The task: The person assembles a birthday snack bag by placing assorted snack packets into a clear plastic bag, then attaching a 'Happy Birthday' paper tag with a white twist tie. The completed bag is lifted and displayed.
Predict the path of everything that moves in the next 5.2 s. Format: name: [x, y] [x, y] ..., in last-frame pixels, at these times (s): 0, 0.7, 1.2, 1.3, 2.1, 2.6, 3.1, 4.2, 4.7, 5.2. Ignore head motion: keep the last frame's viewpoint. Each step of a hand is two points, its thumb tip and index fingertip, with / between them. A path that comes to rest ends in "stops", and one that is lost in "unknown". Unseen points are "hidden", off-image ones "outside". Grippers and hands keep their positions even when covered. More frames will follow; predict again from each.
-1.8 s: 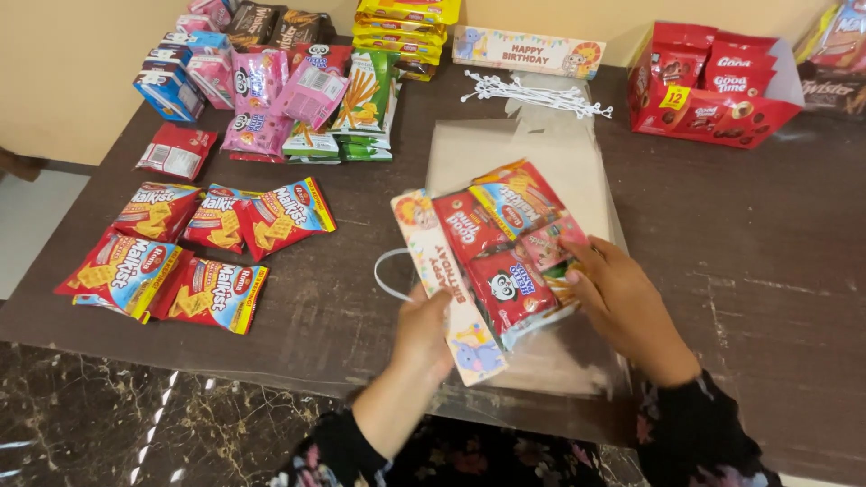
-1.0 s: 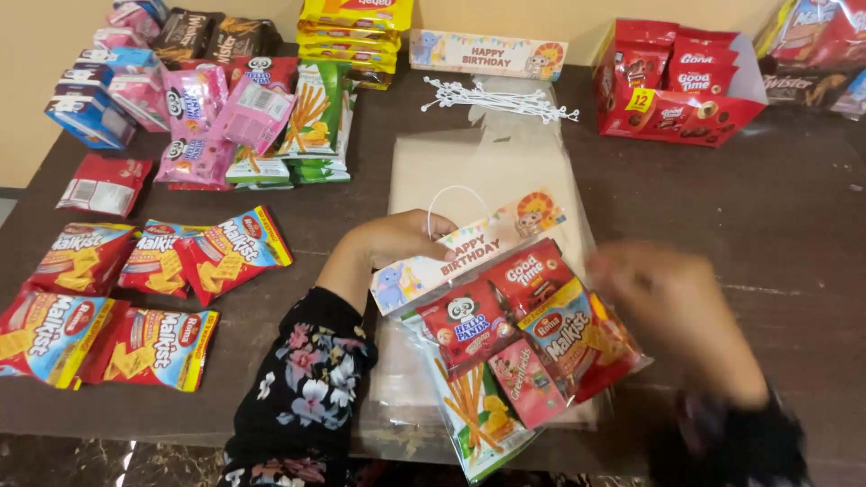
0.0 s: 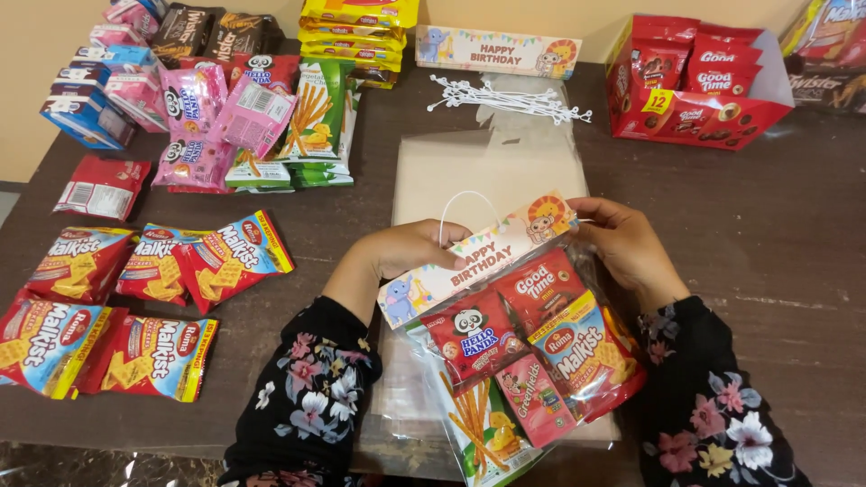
clear snack gift bag with Happy Birthday header and white handle: [517, 341] [517, 341] [518, 342] [518, 341] [520, 343] [518, 338] [528, 327] stops
left hand: [471, 266]/[486, 254] [468, 265]/[487, 251] [479, 269]/[489, 256] [481, 270]/[492, 254] [476, 270]/[494, 251] [478, 253]/[480, 237] [443, 291]/[459, 256] [403, 267]/[424, 244] stops
right hand: [566, 232]/[566, 202] [569, 222]/[562, 206] [563, 211]/[561, 206] [567, 210]/[568, 200] [549, 224]/[554, 208] [562, 221]/[561, 215] [590, 212]/[588, 212] [590, 215]/[588, 213] [589, 225]/[584, 214] [588, 225]/[583, 215]

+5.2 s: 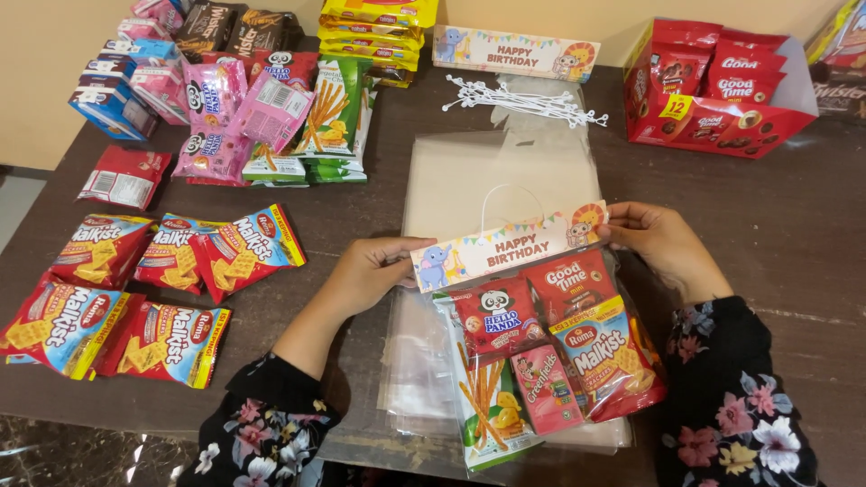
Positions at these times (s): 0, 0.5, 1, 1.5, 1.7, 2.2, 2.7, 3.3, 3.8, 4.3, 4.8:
left hand: [415, 262]/[433, 243] [416, 263]/[433, 242] [419, 264]/[434, 245] [421, 261]/[430, 237] [432, 272]/[431, 273] [502, 257]/[485, 252] [507, 254]/[502, 244] [508, 258]/[509, 247] [503, 266]/[506, 262] [497, 274]/[507, 269] [494, 272]/[505, 267]
right hand: [601, 230]/[596, 219] [601, 229]/[595, 218] [601, 229]/[596, 219] [602, 229]/[595, 217] [604, 226]/[598, 219] [596, 233]/[595, 216] [582, 219]/[588, 182] [555, 242]/[560, 233] [564, 250]/[563, 234] [562, 241]/[564, 238] [566, 248]/[573, 234]

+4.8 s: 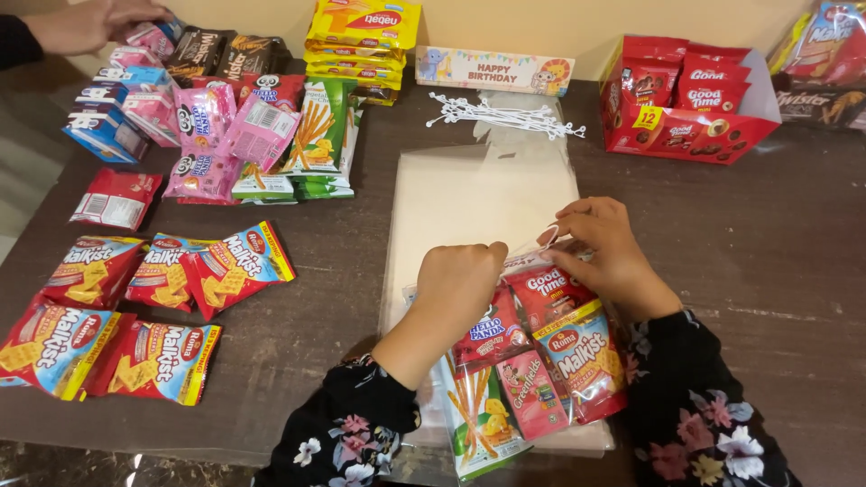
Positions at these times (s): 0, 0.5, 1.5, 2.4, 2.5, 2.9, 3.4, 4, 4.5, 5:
clear snack gift bag with Happy Birthday header and white handle: [517, 340] [517, 341] [519, 339] [527, 347] [526, 345] [533, 343] [536, 345] [550, 359] [658, 311] outside
left hand: [478, 280]/[488, 274] [480, 276]/[488, 273] [472, 267]/[475, 261] [497, 268]/[489, 238] [497, 275]/[491, 250] [497, 263]/[488, 248] [496, 265]/[485, 247] [483, 271]/[467, 272] [596, 254]/[578, 242] outside
right hand: [547, 254]/[552, 240] [542, 260]/[544, 246] [548, 254]/[554, 248] [590, 271]/[592, 257] [589, 270]/[591, 255] [613, 277]/[638, 229] [629, 278]/[638, 250] [649, 427]/[629, 330] [692, 377]/[698, 311] outside

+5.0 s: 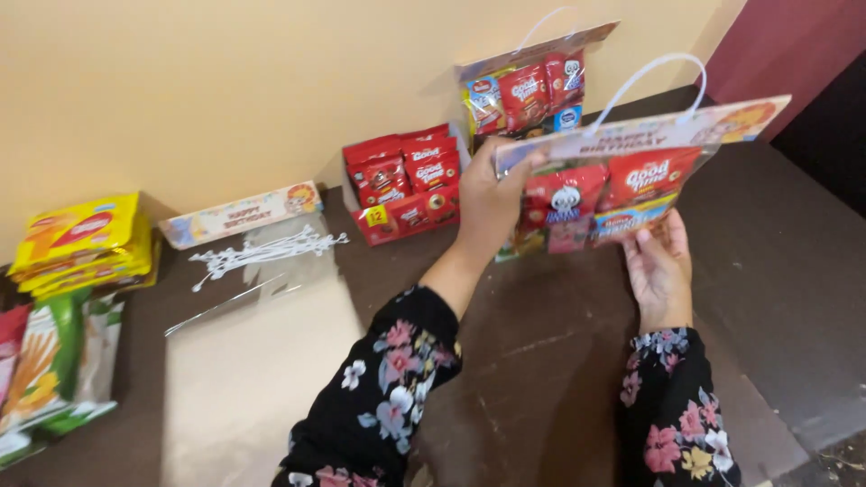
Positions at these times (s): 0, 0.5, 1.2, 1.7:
clear snack gift bag with Happy Birthday header and white handle: [605, 192] [586, 115] [566, 113] [567, 118]
left hand: [547, 158]/[528, 152] [535, 72]/[527, 63] [523, 66]/[493, 59] [578, 161]/[524, 128]
right hand: [639, 228]/[663, 202] [602, 178]/[647, 142] [579, 165]/[621, 127] [568, 179]/[631, 136]

